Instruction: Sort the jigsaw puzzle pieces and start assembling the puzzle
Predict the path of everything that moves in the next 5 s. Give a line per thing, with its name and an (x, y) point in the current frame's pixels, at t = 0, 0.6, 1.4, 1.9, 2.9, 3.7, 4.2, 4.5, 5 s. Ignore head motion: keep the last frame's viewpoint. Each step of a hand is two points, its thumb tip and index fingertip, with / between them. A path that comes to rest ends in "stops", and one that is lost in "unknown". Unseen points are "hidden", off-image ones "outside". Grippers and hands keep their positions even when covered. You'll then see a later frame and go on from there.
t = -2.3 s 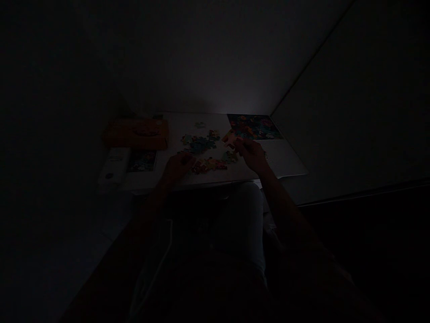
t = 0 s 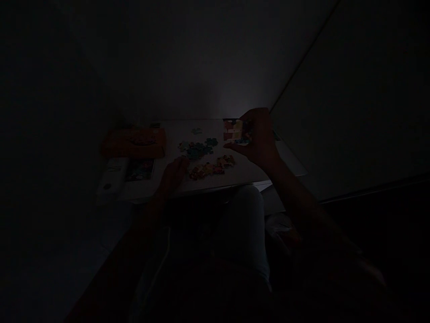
cream and red puzzle piece: (232, 132) (224, 161) (226, 161) (226, 161) hidden hidden hidden hidden hidden
red patterned edge puzzle piece with blue back: (212, 142) (212, 142) (219, 135) (228, 126) (230, 150) (226, 161) stops
orange and green puzzle piece with teal back: hidden hidden hidden (211, 143) (211, 143) (212, 143) (217, 139) (240, 143) (260, 154)
right hand: (223, 146)/(234, 118) (220, 159)/(224, 147) unknown

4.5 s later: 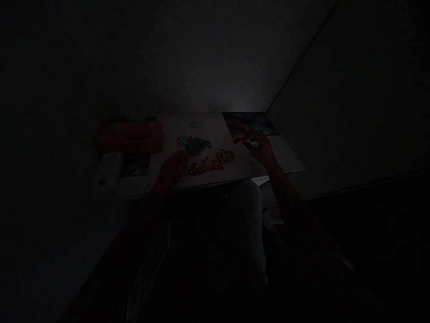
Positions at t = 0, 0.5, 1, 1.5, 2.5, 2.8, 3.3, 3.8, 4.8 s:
orange and green puzzle piece with teal back: (240, 138) (259, 149) (262, 150) (261, 150) (258, 152) (258, 152) (258, 152) hidden hidden
pink and yellow puzzle piece: hidden hidden hidden (197, 143) (199, 135) (201, 134) (187, 146) (210, 133) (257, 144)
left hand: (187, 155)/(186, 159) (187, 155)/(186, 159) (187, 156)/(186, 159) (187, 156)/(186, 160) (184, 155)/(187, 161) (188, 157)/(186, 156) (180, 152)/(176, 155) (178, 151)/(175, 155) (183, 154)/(179, 154)
right hand: (243, 143)/(244, 140) (254, 155)/(254, 147) (256, 156)/(260, 145) (241, 149)/(246, 139) (200, 132)/(202, 128) (203, 127)/(207, 127) (190, 143)/(194, 144) (218, 132)/(222, 138) (241, 140)/(242, 138)

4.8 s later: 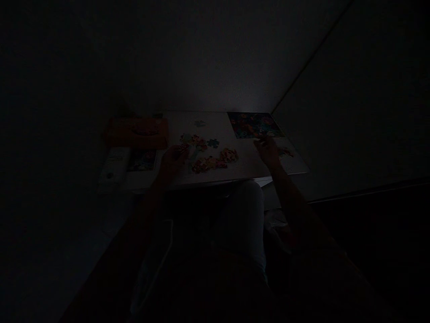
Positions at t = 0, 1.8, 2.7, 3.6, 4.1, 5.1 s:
pale green puzzle piece: (193, 153) (195, 154) (214, 157) stops
yellow puzzle piece with teal back: (213, 144) (213, 144) (213, 144) (230, 133) stops
left hand: (188, 152)/(184, 151) (189, 152)/(188, 152) (192, 156)/(191, 154) (193, 157)/(191, 157) stops

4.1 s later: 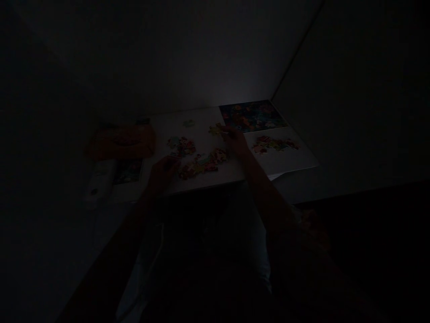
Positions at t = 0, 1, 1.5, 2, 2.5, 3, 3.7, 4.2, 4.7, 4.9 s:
yellow puzzle piece with teal back: (216, 130) (216, 134) (236, 128) (249, 136) (263, 145) (263, 145) (263, 145) hidden hidden hidden
red and orange puzzle piece: hidden hidden hidden (186, 147) (186, 147) (184, 142) (169, 145) (179, 135) (178, 144) (174, 152)
left hand: (179, 162)/(178, 163) (180, 163)/(179, 164) (180, 162)/(179, 163) (181, 165)/(180, 163) (182, 165)/(181, 163) (181, 163)/(180, 162) (171, 157)/(173, 163) (173, 157)/(172, 156) stops
right hand: (220, 133)/(218, 129) (219, 132)/(224, 133) (241, 125)/(244, 128) unknown

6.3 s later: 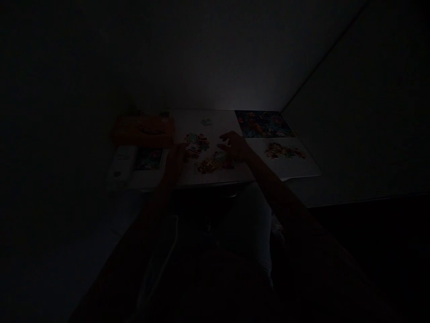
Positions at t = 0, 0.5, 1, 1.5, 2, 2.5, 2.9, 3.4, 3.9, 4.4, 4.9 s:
red, orange and blue edge puzzle piece: (200, 144) (200, 144) (197, 145) (194, 145) (196, 145) (222, 100) (231, 123) (218, 155) stops
dark red puzzle piece with teal back: hidden hidden hidden (188, 153) (188, 152) (193, 149) (192, 148) (198, 149) (203, 148) (263, 137) (272, 141)
left hand: (185, 144)/(187, 147) (185, 144)/(188, 148) (189, 148)/(190, 149) (191, 146)/(191, 151) (192, 149)/(190, 149) (191, 150)/(188, 149) (192, 150)/(188, 147) (193, 152)/(192, 152) (194, 154)/(190, 144) (196, 156)/(192, 149) (189, 152)/(187, 144)
right hand: (217, 146)/(218, 139) (202, 150)/(203, 140) (201, 149)/(198, 146) (195, 148)/(196, 139) (201, 139)/(208, 139) (233, 97)/(240, 100) (237, 122)/(241, 121) (213, 144)/(215, 147) (206, 146)/(208, 145) (268, 135)/(271, 137) (253, 147)/(254, 144)

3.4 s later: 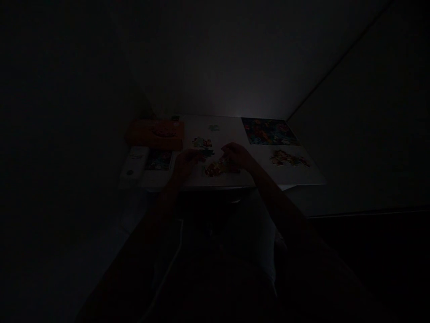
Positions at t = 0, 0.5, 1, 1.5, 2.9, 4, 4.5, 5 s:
dark red puzzle piece with teal back: (206, 153) (211, 152) (269, 143) (279, 148) (282, 156) stops
mint green and red puzzle piece: (202, 143) (202, 143) (202, 143) (202, 143) (202, 143) (206, 146) (207, 145) (216, 139)
left hand: (202, 155)/(200, 155) (202, 157)/(198, 147) (204, 160)/(200, 152) (198, 155)/(196, 148) (195, 157)/(196, 154) (208, 153)/(203, 144) (210, 151)/(203, 142) (216, 140)/(208, 139)
right hand: (221, 149)/(222, 151) (215, 150)/(216, 149) (275, 142)/(277, 144) (259, 153)/(260, 150) (293, 158)/(294, 159) unknown

